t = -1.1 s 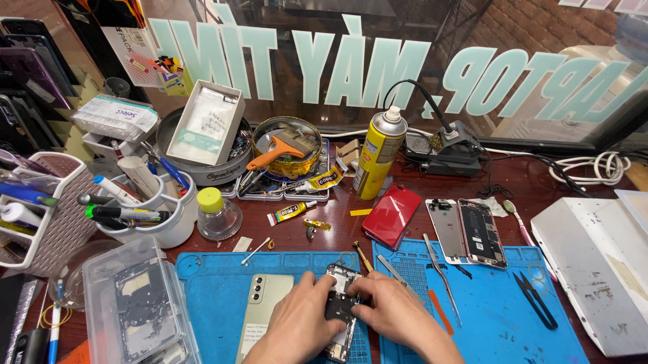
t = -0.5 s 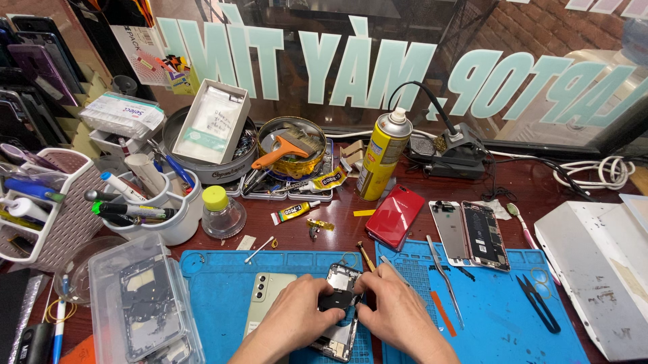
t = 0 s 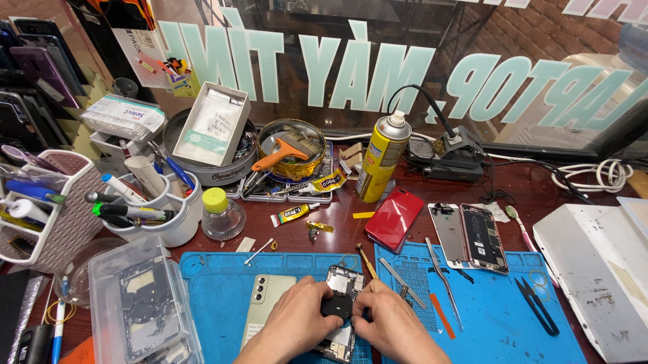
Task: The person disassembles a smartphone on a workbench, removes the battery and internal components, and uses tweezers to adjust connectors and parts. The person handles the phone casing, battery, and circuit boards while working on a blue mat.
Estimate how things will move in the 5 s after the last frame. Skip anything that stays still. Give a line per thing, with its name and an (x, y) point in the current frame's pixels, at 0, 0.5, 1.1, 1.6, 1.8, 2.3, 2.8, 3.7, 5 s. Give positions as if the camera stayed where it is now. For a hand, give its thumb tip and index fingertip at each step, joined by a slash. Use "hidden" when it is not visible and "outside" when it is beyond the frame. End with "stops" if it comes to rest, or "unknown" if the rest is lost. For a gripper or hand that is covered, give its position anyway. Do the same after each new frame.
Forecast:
opened smartphone with exposed internals: (340, 312) (339, 312) (340, 309) (343, 276) (341, 270) (340, 274) (335, 275) (338, 274) (326, 272)
left hand: (338, 324)/(328, 301) (339, 322)/(328, 302) (330, 311)/(324, 275) (334, 277)/(332, 246) (334, 271)/(328, 235) (335, 275)/(329, 243) (327, 272)/(328, 249) (331, 273)/(328, 254) (319, 258)/(318, 243)
right hand: (358, 320)/(362, 320) (350, 322)/(360, 319) (352, 315)/(362, 275) (349, 277)/(363, 231) (347, 272)/(364, 230) (343, 276)/(359, 237) (340, 280)/(356, 241) (343, 275)/(351, 247) (343, 279)/(343, 255)

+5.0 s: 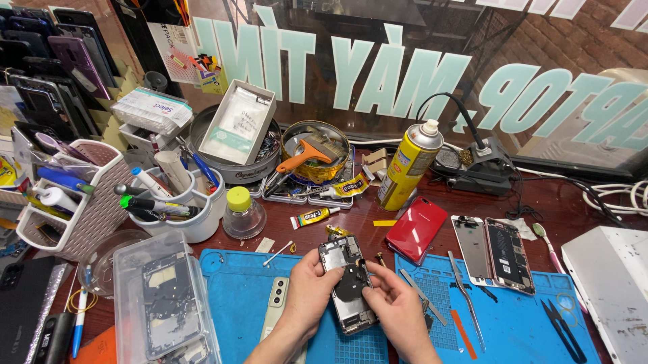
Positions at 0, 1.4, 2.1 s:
left hand: (342, 269)/(342, 253) (356, 293)/(349, 262) (345, 295)/(340, 270)

